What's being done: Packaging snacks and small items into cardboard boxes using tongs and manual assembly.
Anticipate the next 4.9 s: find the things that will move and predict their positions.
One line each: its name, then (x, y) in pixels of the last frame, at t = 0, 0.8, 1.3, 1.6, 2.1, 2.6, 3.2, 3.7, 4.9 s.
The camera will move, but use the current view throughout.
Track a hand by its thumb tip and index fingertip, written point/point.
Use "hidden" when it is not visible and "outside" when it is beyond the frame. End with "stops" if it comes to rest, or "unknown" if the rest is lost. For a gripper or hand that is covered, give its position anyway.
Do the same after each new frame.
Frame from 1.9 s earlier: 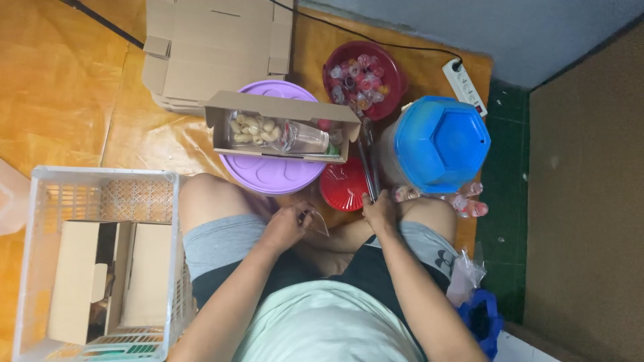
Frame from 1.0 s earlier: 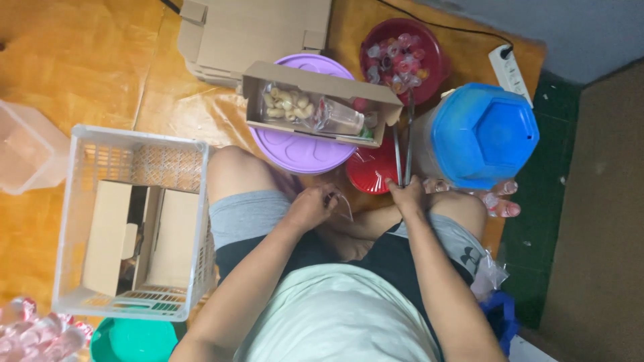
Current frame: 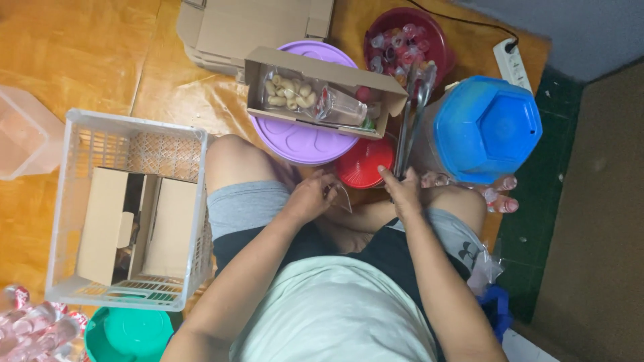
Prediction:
metal tongs: (412, 121) (418, 165) (401, 188) (406, 181) (407, 178) (405, 176) (415, 183) (447, 212) (455, 209)
small red lid: (365, 162) (319, 173) stops
small clear zip bag: (340, 196) (339, 198) (352, 187) (361, 179) (366, 177) (366, 177) (369, 174) (377, 171) (373, 175)
left hand: (336, 189)/(338, 184) (335, 190)/(337, 184) (344, 180)/(340, 177) (348, 174)/(345, 171) (353, 173)/(351, 170) (353, 173)/(351, 171) (358, 168)/(355, 165) (366, 164)/(363, 161) (364, 169)/(364, 166)
right hand: (381, 167)/(394, 172) (422, 196)/(431, 193) (411, 209)/(420, 194) (409, 195)/(416, 179) (412, 193)/(419, 179) (411, 191)/(417, 175) (429, 206)/(434, 191) (474, 257)/(480, 235) (470, 243)/(480, 223)

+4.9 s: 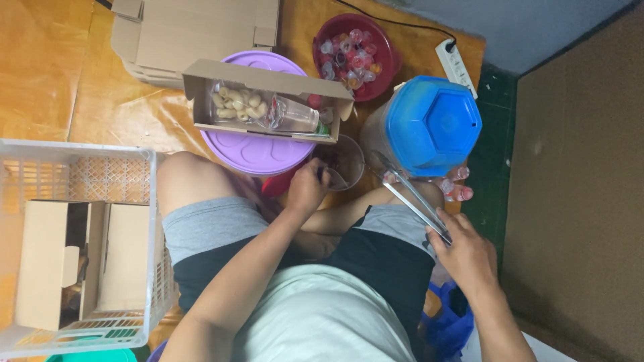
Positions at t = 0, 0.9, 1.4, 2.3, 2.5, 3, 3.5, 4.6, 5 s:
metal tongs: (415, 203) (377, 182) (385, 211) (390, 177) (392, 158) (411, 154) (416, 153) (444, 154) (440, 153)
small red lid: (277, 184) (277, 184) (277, 184) (277, 184) (277, 184) (284, 176) (297, 174) (336, 158) (337, 157)
small clear zip bag: (335, 178) (332, 180) (334, 184) (349, 196) (361, 204) (368, 189) (370, 186) (384, 177) (383, 178)
left hand: (326, 173)/(325, 169) (319, 175)/(318, 172) (320, 176)/(319, 171) (341, 187)/(340, 186) (354, 199)/(353, 195) (293, 182)/(274, 177) (294, 188)/(286, 193) (335, 189)/(341, 186) (351, 185)/(343, 174)
right hand: (431, 233)/(439, 213) (387, 198)/(393, 182) (420, 244)/(419, 224) (396, 218)/(409, 208) (373, 204)/(382, 202) (384, 198)/(387, 203) (385, 195)/(386, 200) (399, 190)/(400, 193) (397, 190)/(396, 195)

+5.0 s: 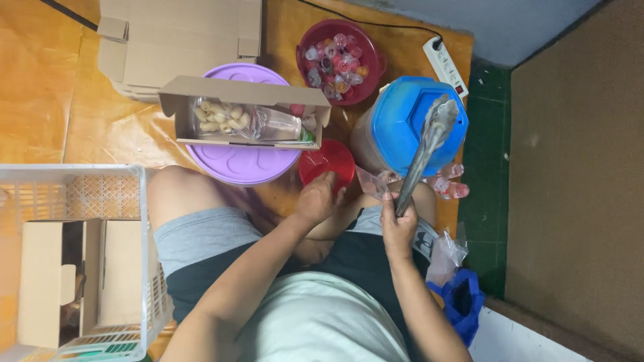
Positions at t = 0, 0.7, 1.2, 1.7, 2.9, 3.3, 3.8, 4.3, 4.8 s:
metal tongs: (423, 157) (372, 148) (330, 164) (330, 170) stops
small clear zip bag: (372, 183) (337, 194) (318, 198) (314, 200) (312, 199) (288, 175) (197, 119) (208, 111) (210, 104)
left hand: (343, 191)/(335, 180) (327, 181)/(328, 182) (303, 184)/(308, 184) (298, 183)/(302, 184) (300, 187)/(302, 186) (274, 180)/(275, 178) (215, 144)/(215, 133) (238, 126)/(234, 122) (241, 131)/(236, 128)
right hand: (387, 195)/(386, 199) (379, 189)/(369, 191) (330, 192)/(337, 181) (343, 182)/(349, 180) (332, 184)/(331, 189) (330, 185)/(330, 178) (336, 201)/(333, 200) stops

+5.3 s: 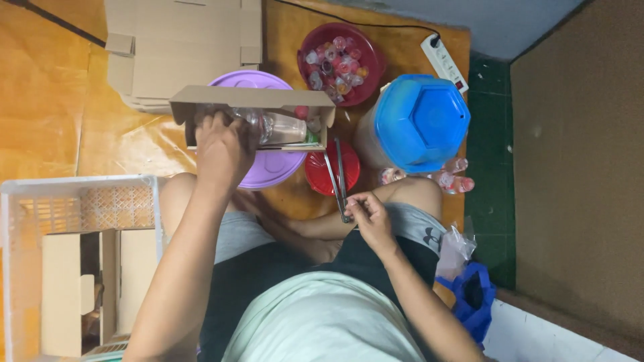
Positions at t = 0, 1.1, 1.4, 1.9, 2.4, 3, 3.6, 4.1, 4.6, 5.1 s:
small clear zip bag: (216, 116) (229, 131) stops
small clear zip bag: hidden hidden hidden hidden hidden hidden (453, 242) (396, 225) (297, 218) (267, 226)
left hand: (256, 133)/(245, 131) (207, 175)/(199, 174) (205, 174)/(196, 176) (187, 175)/(180, 170) (167, 175)/(157, 175) (168, 178)/(160, 174) (173, 173)/(166, 166) (268, 218)/(260, 198) (278, 224)/(281, 222) (249, 220)/(252, 220)
right hand: (351, 202)/(349, 201) (425, 176)/(428, 180) (430, 180)/(431, 180) (419, 242)/(416, 237) (454, 260)/(455, 256) (435, 237)/(454, 219) (458, 241)/(460, 235) (398, 229)/(403, 217) (337, 200)/(340, 192) (338, 192)/(355, 179)

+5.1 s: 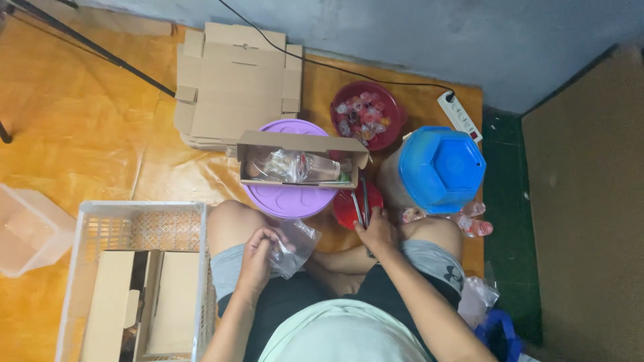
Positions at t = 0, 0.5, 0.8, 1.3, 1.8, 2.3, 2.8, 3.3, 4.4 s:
metal tongs: (361, 208) (381, 199) (380, 169) (367, 159) (374, 165) (464, 180) (522, 195) (519, 198) (336, 182)
small clear zip bag: (292, 246) (257, 248) (228, 233) (244, 218) (249, 222) (309, 211) (383, 190) (375, 192) (329, 253)
open cardboard snack box: (301, 162) (301, 162) (301, 162) (298, 162) (305, 170) (391, 161) (462, 162) stops
left hand: (277, 240)/(279, 240) (235, 229)/(243, 239) (234, 197)/(230, 201) (245, 177)/(245, 176) (247, 183)/(244, 180) (322, 166)/(319, 158) (407, 152)/(395, 150) (403, 153)/(386, 154) (319, 238)/(321, 233)
right hand: (355, 223)/(372, 212) (368, 217)/(377, 213) (354, 183)/(366, 189) (347, 179)/(356, 184) (352, 185)/(360, 190) (432, 194)/(438, 200) (499, 193)/(500, 202) (500, 196)/(492, 206) (323, 228)/(337, 224)

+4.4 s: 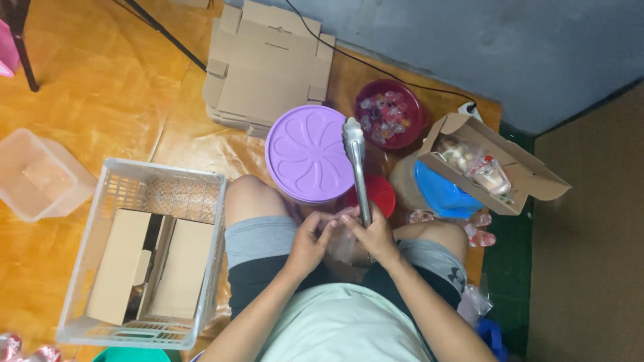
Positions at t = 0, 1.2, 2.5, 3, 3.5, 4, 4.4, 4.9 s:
metal tongs: (358, 173) (341, 176) (382, 180) (366, 186) (352, 197) (338, 205) (345, 191) (342, 184)
small clear zip bag: (342, 241) (301, 226) (321, 225) (340, 215) (337, 243) (334, 239) (334, 229) (328, 219)
large round purple lid: (313, 153) (329, 139) (354, 201) stops
left hand: (335, 225)/(336, 221) (275, 214)/(284, 218) (314, 221)/(316, 224) (341, 238)/(339, 230) (337, 232)/(335, 240) (328, 238)/(325, 234) (327, 245)/(328, 237) (321, 230)/(318, 217)
right hand: (339, 216)/(352, 214) (343, 195)/(354, 193) (366, 209)/(380, 212) (342, 224)/(354, 225) (339, 243)/(350, 242) (334, 241)/(344, 243) (341, 229)/(351, 227) (336, 218)/(345, 221)

